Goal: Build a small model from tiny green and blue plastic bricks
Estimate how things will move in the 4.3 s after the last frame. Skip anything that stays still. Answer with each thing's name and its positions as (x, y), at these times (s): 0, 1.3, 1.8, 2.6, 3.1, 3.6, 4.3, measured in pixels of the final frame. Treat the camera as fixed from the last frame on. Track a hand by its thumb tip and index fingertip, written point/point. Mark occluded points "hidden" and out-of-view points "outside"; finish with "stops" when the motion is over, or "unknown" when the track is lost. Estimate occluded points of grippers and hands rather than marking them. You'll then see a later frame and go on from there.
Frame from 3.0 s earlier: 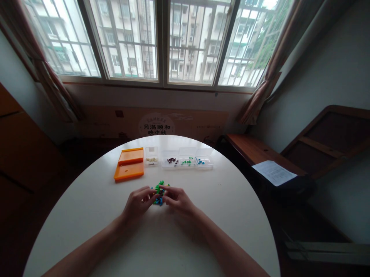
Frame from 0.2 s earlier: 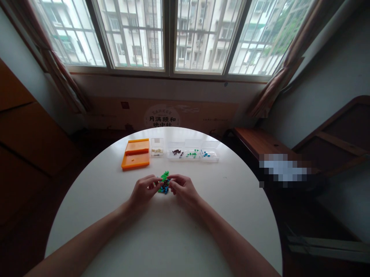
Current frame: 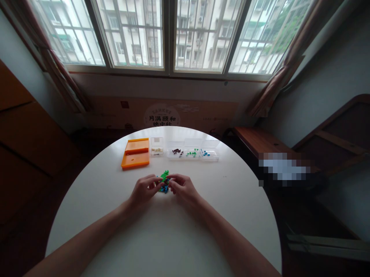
left hand: (163, 184)/(163, 182) (163, 185)/(165, 178) (162, 185)/(164, 179) (163, 185)/(165, 179) (163, 184)/(165, 179) (161, 183)/(165, 174) (159, 181)/(164, 175)

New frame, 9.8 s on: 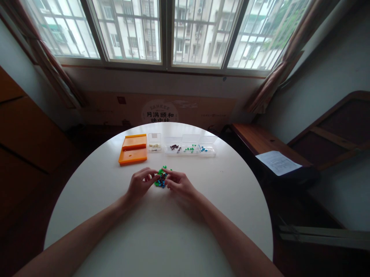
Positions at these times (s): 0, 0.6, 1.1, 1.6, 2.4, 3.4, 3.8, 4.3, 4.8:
left hand: (158, 177)/(158, 175) (157, 174)/(157, 174) (156, 173)/(155, 175) (157, 174)/(156, 177) (157, 174)/(158, 171) (158, 175)/(159, 176) (161, 183)/(160, 186) (160, 181)/(162, 179) (161, 184)/(164, 181)
right hand: (165, 182)/(162, 169) (165, 182)/(161, 170) (165, 183)/(161, 171) (165, 183)/(161, 170) (165, 183)/(161, 171) (164, 182)/(160, 174) (163, 182)/(163, 180) stops

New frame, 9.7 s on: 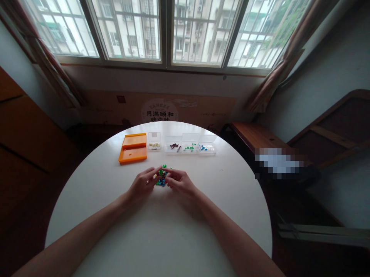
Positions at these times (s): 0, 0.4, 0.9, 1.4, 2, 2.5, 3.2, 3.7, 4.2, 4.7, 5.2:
left hand: (159, 177)/(163, 167) (160, 178)/(160, 170) (160, 179)/(162, 174) (160, 182)/(166, 177) (160, 181)/(164, 177) (160, 179)/(161, 176) (160, 179)/(162, 175) (160, 178)/(158, 178) (160, 179)/(161, 177) stops
right hand: (166, 180)/(162, 169) (166, 178)/(162, 172) (166, 178)/(164, 173) (164, 179)/(167, 176) (165, 179)/(165, 175) (164, 181)/(165, 178) (165, 180)/(163, 176) stops

